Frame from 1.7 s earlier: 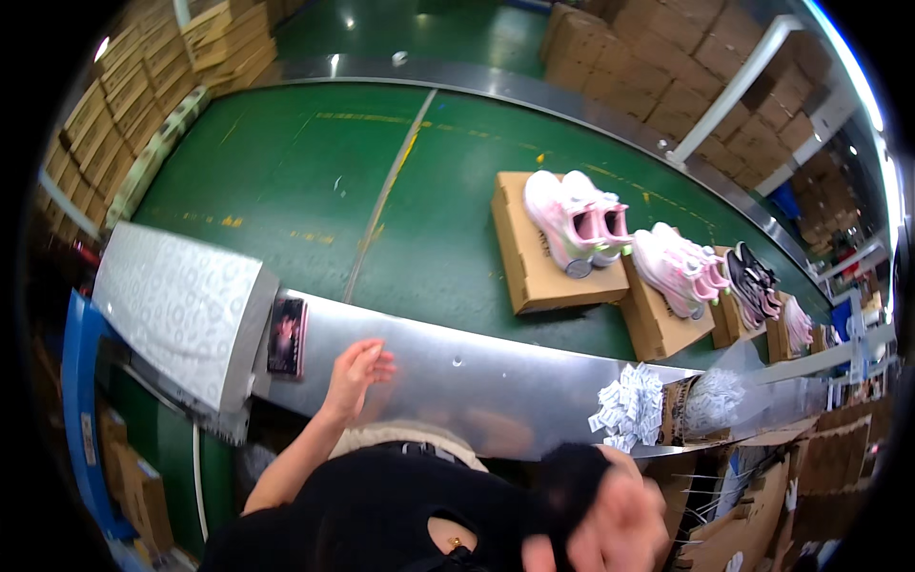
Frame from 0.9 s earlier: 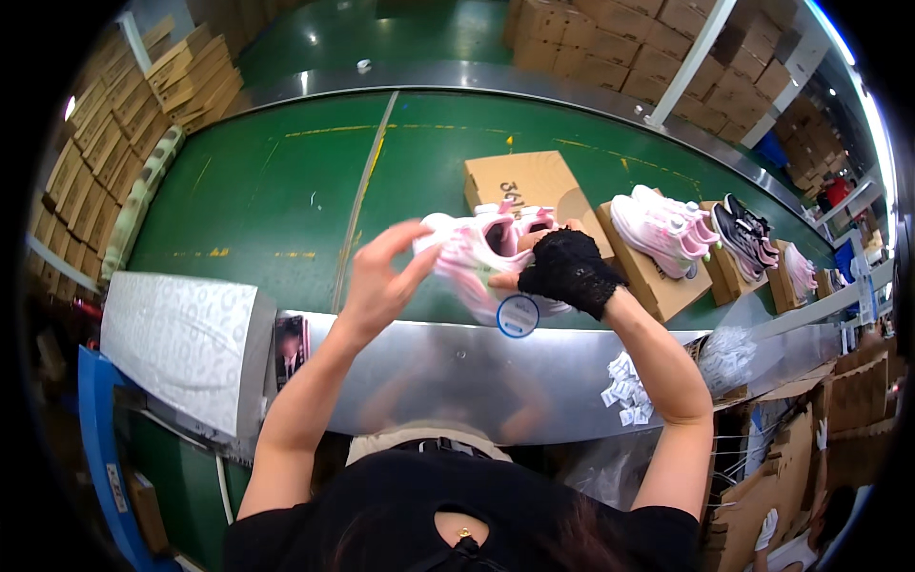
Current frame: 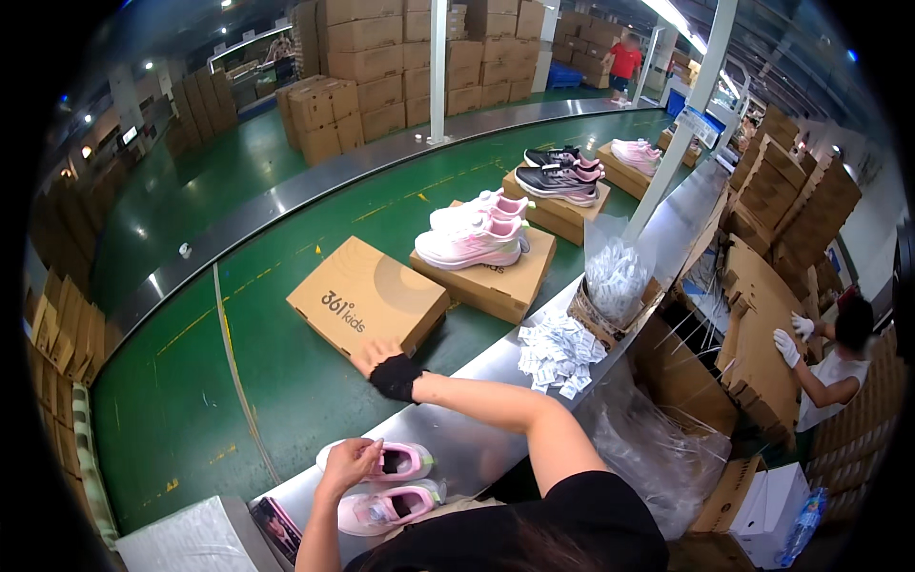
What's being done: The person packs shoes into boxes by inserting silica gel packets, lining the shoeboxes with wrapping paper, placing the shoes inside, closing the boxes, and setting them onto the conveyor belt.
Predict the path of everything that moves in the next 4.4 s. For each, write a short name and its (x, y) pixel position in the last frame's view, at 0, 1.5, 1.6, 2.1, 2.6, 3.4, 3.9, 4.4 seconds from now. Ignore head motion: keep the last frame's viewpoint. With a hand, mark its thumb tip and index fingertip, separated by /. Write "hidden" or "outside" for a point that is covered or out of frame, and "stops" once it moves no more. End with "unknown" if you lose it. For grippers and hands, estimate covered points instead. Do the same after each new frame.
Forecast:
pink and white sneaker: (392, 460) (358, 470) stops
brown 361° kids shoebox: (367, 302) (339, 340) stops
white patterned wrapping paper sheet: hidden hidden hidden hidden hidden (184, 550) (198, 568) (151, 537)
white silica gel packet: hidden (407, 408) (388, 414) (376, 406) (298, 420) stops
white silica gel packet: hidden (428, 426) (412, 446) (399, 439) (392, 426) (375, 439) (453, 396) (468, 407)
left hand: (376, 444)/(371, 447) (386, 422)/(389, 412) (395, 420)/(406, 421) (386, 424)/(389, 421) (239, 405)/(200, 395) (227, 567)/(214, 571) (217, 571)/outside unknown
right hand: (365, 387)/(354, 372) (438, 412)/(442, 405) (415, 423)/(418, 415) (401, 425)/(400, 416) (403, 432)/(404, 422) (388, 443)/(388, 433) (462, 402)/(463, 393) (474, 402)/(475, 388)

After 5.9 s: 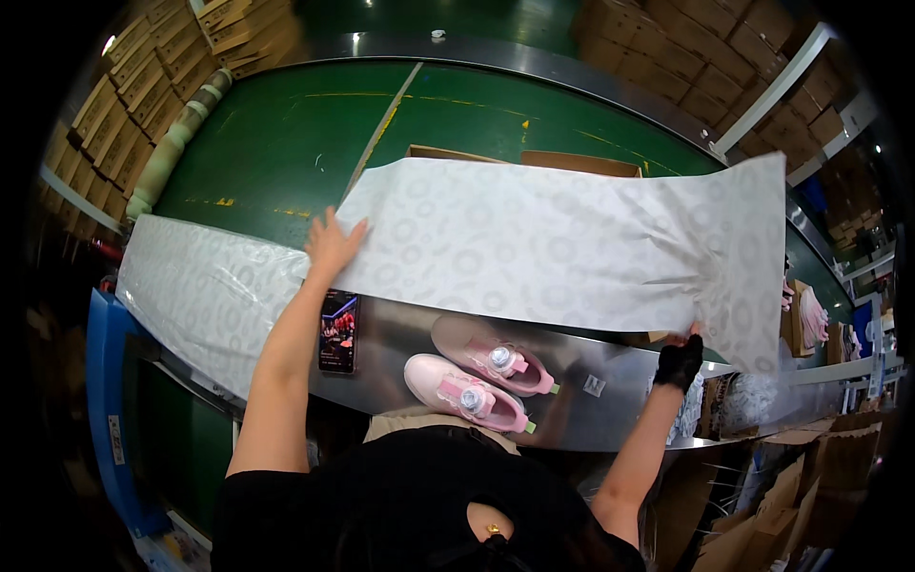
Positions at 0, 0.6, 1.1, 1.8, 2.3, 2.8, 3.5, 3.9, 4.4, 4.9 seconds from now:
pink and white sneaker: (465, 393) (460, 369) (478, 222) hidden hidden hidden hidden hidden hidden hidden
pink and white sneaker: (493, 355) (493, 355) (493, 355) (493, 355) (494, 350) (391, 302) (430, 180) hidden hidden hidden
pink and white sneaker: (661, 252) (661, 252) (661, 252) (661, 252) (661, 252) (661, 252) (661, 252) (661, 252) (661, 252) (610, 222)
pink and white sneaker: (676, 228) (676, 228) (676, 228) (676, 228) (676, 228) (676, 228) (676, 228) (676, 228) (676, 228) (650, 207)
brown 361° kids shoebox: (529, 162) (529, 162) (529, 162) (529, 162) (529, 162) (529, 162) (529, 162) (479, 210) (459, 208) (297, 245)
white patterned wrapping paper sheet: (550, 246) (612, 239) (570, 209) (534, 226) (453, 208) (453, 208) (453, 208) (453, 208) hidden hidden
left hand: (370, 226)/(340, 209) (428, 250)/(420, 250) (402, 180)/(404, 191) (477, 279)/(484, 255) (450, 342)/(442, 315) (377, 355)/(346, 280) (431, 211)/(439, 222) (396, 211)/(403, 211) (400, 227)/(412, 239) (225, 327)/(260, 295)
right hand: (696, 324)/(692, 316) (493, 413)/(499, 407) (470, 256)/(480, 254) (582, 317)/(589, 307) (529, 379)/(529, 369) (453, 295)/(441, 292) (461, 338)/(461, 322) (524, 279)/(542, 246) (529, 261)/(513, 231) (599, 270)/(604, 239)

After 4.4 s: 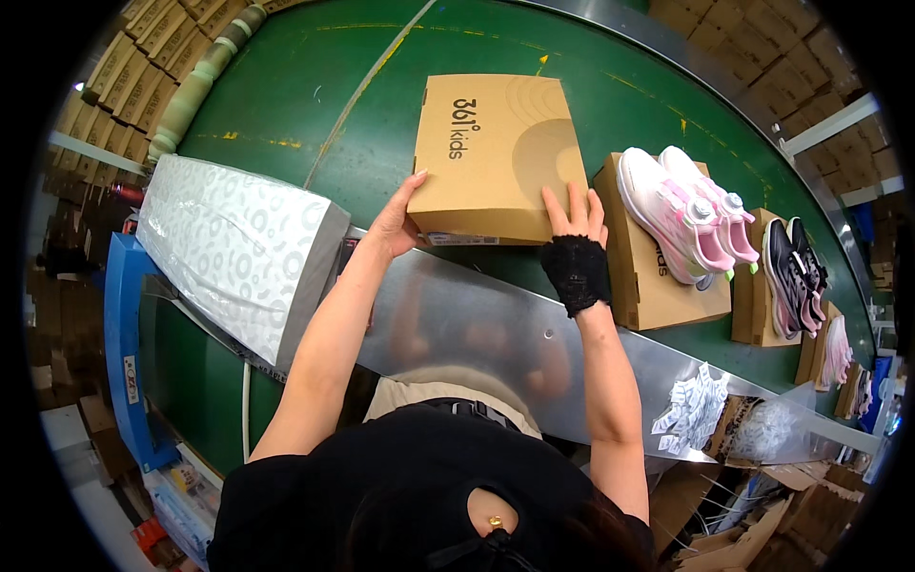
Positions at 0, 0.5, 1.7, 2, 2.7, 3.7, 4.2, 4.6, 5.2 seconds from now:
pink and white sneaker: (669, 217) (661, 206) (545, 324) (490, 324) (445, 358) stops
pink and white sneaker: (711, 204) (706, 201) (607, 263) (568, 279) (481, 314) stops
brown 361° kids shoebox: (497, 157) (308, 186) hidden hidden hidden hidden hidden hidden hidden
brown 361° kids shoebox: (665, 275) (665, 275) (665, 275) (665, 275) (640, 226) (592, 229) (581, 219) (578, 217) (561, 195)
white patterned wrapping paper sheet: hidden hidden hidden hidden hidden (227, 241) (235, 242) (223, 253) (495, 145)
white silica gel packet: (616, 379) (616, 379) (616, 379) hidden hidden (609, 342) (493, 231) stops
left hand: (425, 173)/(441, 187) (220, 281)/(259, 246) (564, 275)/(551, 250) (503, 262)/(496, 253) (553, 304)/(548, 264) (289, 230)/(289, 225) (261, 267)/(249, 257) (170, 249)/(173, 251) (606, 113)/(585, 97)
right hand: (568, 230)/(554, 193) (645, 257)/(658, 223) (570, 344)/(619, 315) (519, 359)/(551, 327) (596, 279)/(617, 253) (605, 347)/(614, 339) (504, 292)/(510, 260) (501, 291)/(505, 266) (563, 260)/(561, 216)

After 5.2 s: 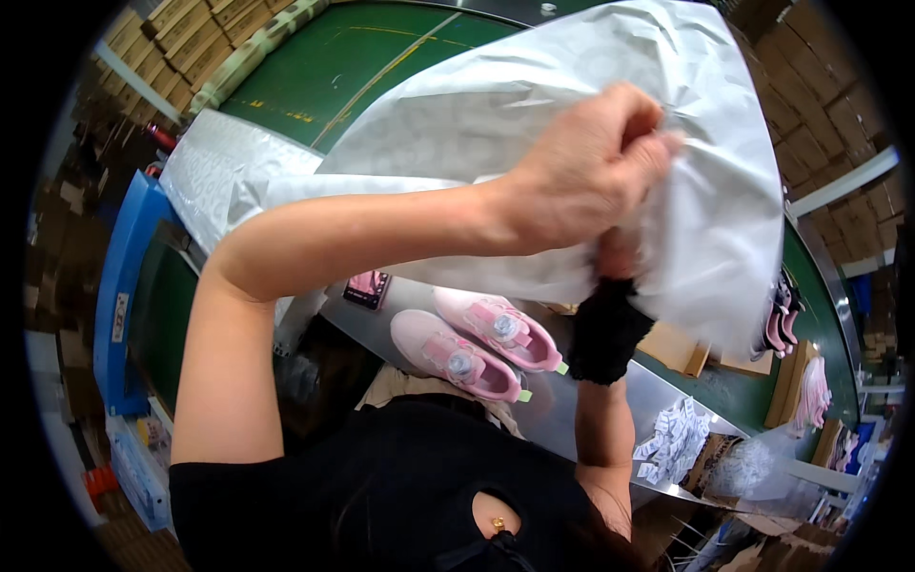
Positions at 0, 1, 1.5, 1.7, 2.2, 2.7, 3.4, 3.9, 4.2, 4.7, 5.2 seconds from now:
pink and white sneaker: (455, 357) (455, 357) (455, 357) (442, 352) (692, 314) (512, 201) hidden hidden hidden hidden hidden
pink and white sneaker: (500, 327) (500, 327) (500, 327) (500, 327) (500, 327) (500, 327) (500, 327) (485, 328) (470, 273) (504, 177) hidden
brown 361° kids shoebox: (665, 343) (665, 343) (665, 343) (665, 343) (665, 343) (665, 343) (665, 343) (665, 343) (665, 343) (665, 343) (526, 136)
white patterned wrapping paper sheet: (558, 157) (619, 223) (585, 233) (594, 242) (557, 230) (540, 198) (576, 183) (561, 182) (561, 182) (561, 182) hidden
left hand: (647, 145)/(630, 132) (435, 104)/(467, 89) (407, 162)/(406, 179) (428, 168)/(438, 178) (412, 212)/(414, 209) (401, 193)/(394, 192) (516, 215)/(526, 186) (461, 315)/(483, 265) (429, 285)/(442, 235) (487, 151)/(496, 167) (415, 148)/(431, 164)
right hand: (583, 270)/(586, 232) (746, 378)/(738, 361) (559, 400)/(575, 387) (488, 391)/(492, 384) (697, 343)/(680, 339) (510, 219)/(513, 226) (622, 316)/(631, 303) (537, 332)/(531, 331) (545, 267)/(513, 276) (510, 314)/(510, 305) (555, 272)/(564, 234)

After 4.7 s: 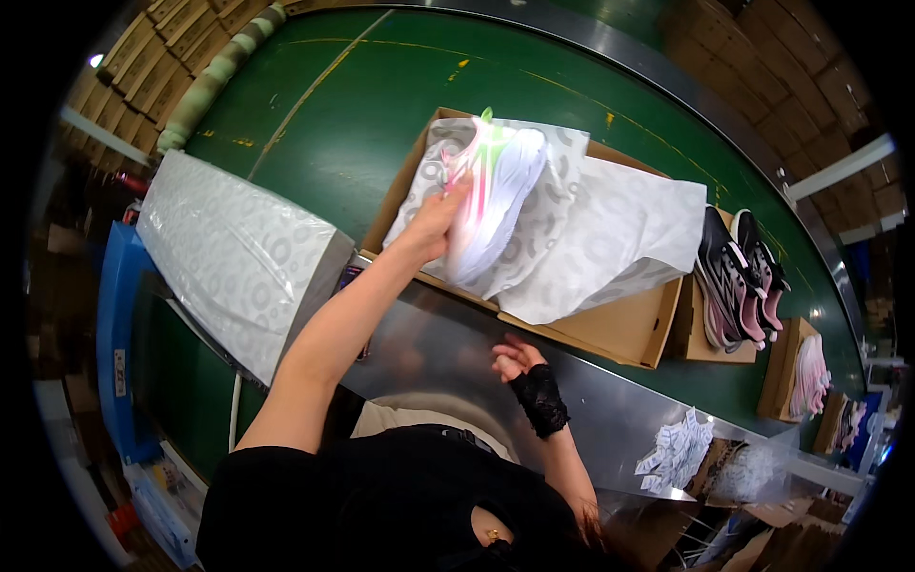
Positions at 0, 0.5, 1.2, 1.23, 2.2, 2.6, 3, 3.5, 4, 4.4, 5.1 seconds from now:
black and pink sneaker: (725, 282) (725, 282) (725, 282) (725, 282) (725, 282) (725, 282) (725, 282) (725, 282) (725, 282) (696, 263) (620, 425)
black and pink sneaker: (759, 269) (759, 269) (759, 269) (759, 269) (759, 269) (759, 269) (759, 269) (759, 269) (759, 269) (747, 262) (690, 404)
brown 361° kids shoebox: (529, 243) (503, 183) (499, 198) (499, 198) (516, 283) (521, 278) (239, 260) (178, 456) (178, 456) hidden hidden
white silica gel packet: hidden hidden (512, 307) (512, 307) (512, 307) (512, 307) (512, 307) (508, 295) (511, 360) (465, 359) (445, 348)
left hand: (468, 178)/(480, 192) (388, 182)/(410, 192) (430, 181)/(433, 199) (428, 179)/(432, 197) (455, 295)/(450, 283) (453, 268)/(479, 274) (172, 356)/(184, 323) (300, 351)/(315, 337) (511, 349)/(515, 362) (470, 348)/(469, 363) (446, 323)/(455, 339)
right hand: (502, 354)/(502, 341) (550, 304)/(558, 265) (558, 282)/(548, 238) (558, 281)/(548, 236) (486, 370)/(495, 340) (601, 344)/(613, 323) (530, 311)/(524, 286) (514, 291)/(516, 284) (528, 372)/(532, 357) (696, 310)/(714, 286) (647, 425)/(679, 402)

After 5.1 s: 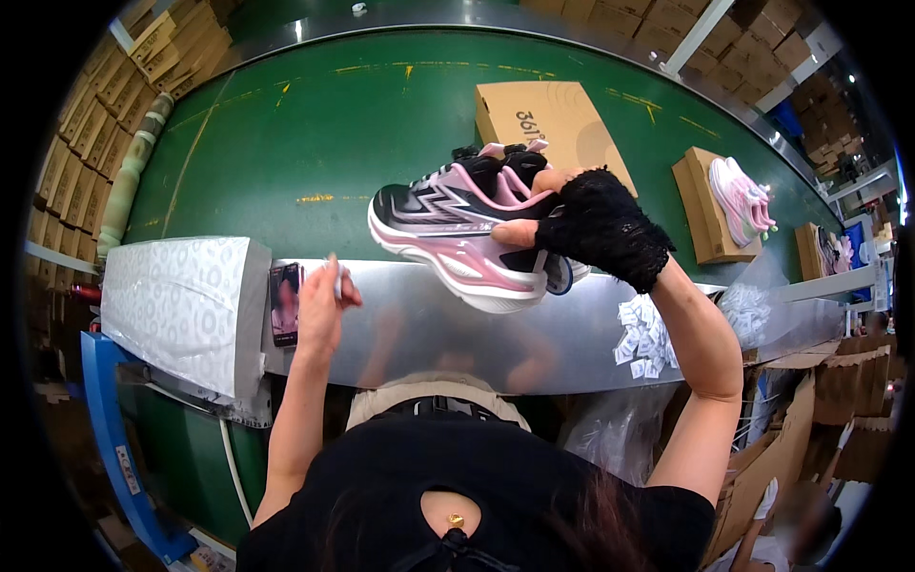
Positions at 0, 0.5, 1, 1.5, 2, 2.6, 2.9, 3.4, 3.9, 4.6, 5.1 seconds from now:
black and pink sneaker: (457, 236) (415, 334) (418, 341) (418, 341) (418, 341) (418, 341) (418, 341) (418, 341) (418, 341) (418, 341) (409, 242)
black and pink sneaker: (508, 179) (440, 278) (426, 285) stops
brown 361° kids shoebox: (550, 132) (550, 132) (508, 137) (512, 186) stops
white patterned wrapping paper sheet: hidden hidden hidden (180, 299) (181, 306) (177, 306) (155, 291) (300, 154) (377, 153) (523, 170) (499, 185)
white silica gel packet: (337, 282) (433, 252) (443, 202) (428, 228) (398, 234) (398, 234) (398, 234) (398, 234) (398, 234) (398, 234) hidden
left hand: (331, 260)/(346, 274) (434, 251)/(430, 260) (460, 209)/(454, 215) (452, 232)/(442, 212) (202, 317)/(197, 315) (141, 311)/(148, 318) (93, 228)/(98, 205) (519, 67)/(509, 74) (522, 150)/(514, 111) (376, 186)/(381, 186) (341, 215)/(334, 205)
right hand: (509, 242)/(547, 218) (478, 353)/(485, 326) (541, 228)/(552, 184) (655, 270)/(637, 267) (554, 298)/(552, 303) (553, 304)/(552, 302) (494, 287)/(494, 264) (508, 162)/(486, 152) (610, 170)/(606, 168) (592, 313)/(601, 300) (471, 288)/(483, 296)

